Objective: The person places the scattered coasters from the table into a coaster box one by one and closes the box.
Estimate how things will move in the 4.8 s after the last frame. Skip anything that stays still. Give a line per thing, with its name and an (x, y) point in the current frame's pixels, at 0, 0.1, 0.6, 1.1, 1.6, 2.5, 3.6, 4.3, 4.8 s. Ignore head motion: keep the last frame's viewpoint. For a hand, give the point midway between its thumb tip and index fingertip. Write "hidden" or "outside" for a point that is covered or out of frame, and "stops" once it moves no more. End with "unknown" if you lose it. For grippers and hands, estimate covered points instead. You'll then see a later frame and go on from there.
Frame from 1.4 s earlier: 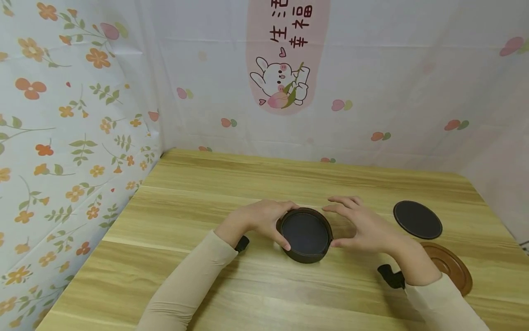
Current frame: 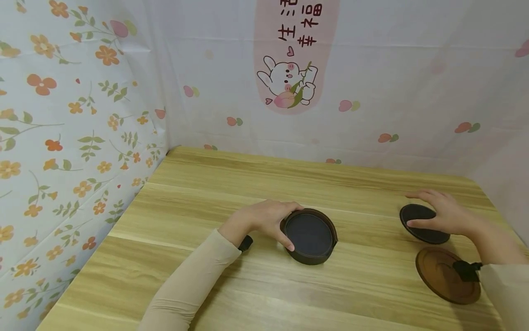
black round coaster: (424, 223) (424, 223) (424, 224) (424, 224) (422, 223) (423, 222) (401, 222) (382, 221) (364, 223)
right hand: (410, 210) (411, 210) (417, 216) (420, 221) (419, 223) (418, 221) (396, 222) (376, 224) (359, 226)

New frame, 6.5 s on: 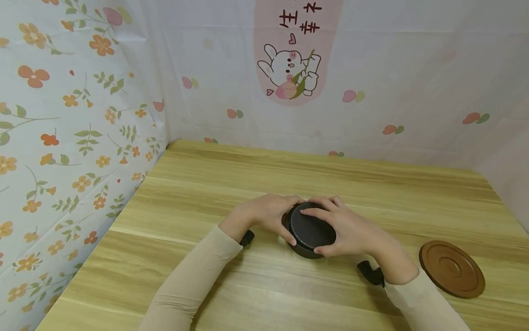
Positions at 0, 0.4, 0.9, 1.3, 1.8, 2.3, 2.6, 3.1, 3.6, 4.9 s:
brown round wooden lid: (451, 268) (451, 268) (451, 268) (451, 268) (451, 268) (451, 268) (451, 268) (453, 269) (454, 269) (436, 254)
right hand: (311, 233) (311, 233) (339, 232) (375, 236) (422, 245) (447, 269) (453, 275) (453, 279) (453, 279) (434, 265)

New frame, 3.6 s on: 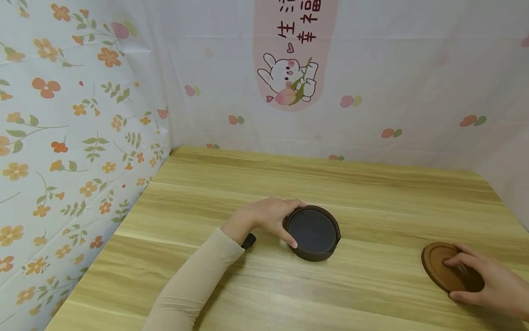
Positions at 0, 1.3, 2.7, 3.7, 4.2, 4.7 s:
brown round wooden lid: (453, 270) (434, 255) (380, 227) (338, 224) (319, 225) (313, 228)
right hand: (454, 281) (434, 267) (379, 240) (339, 237) (322, 239) (316, 242)

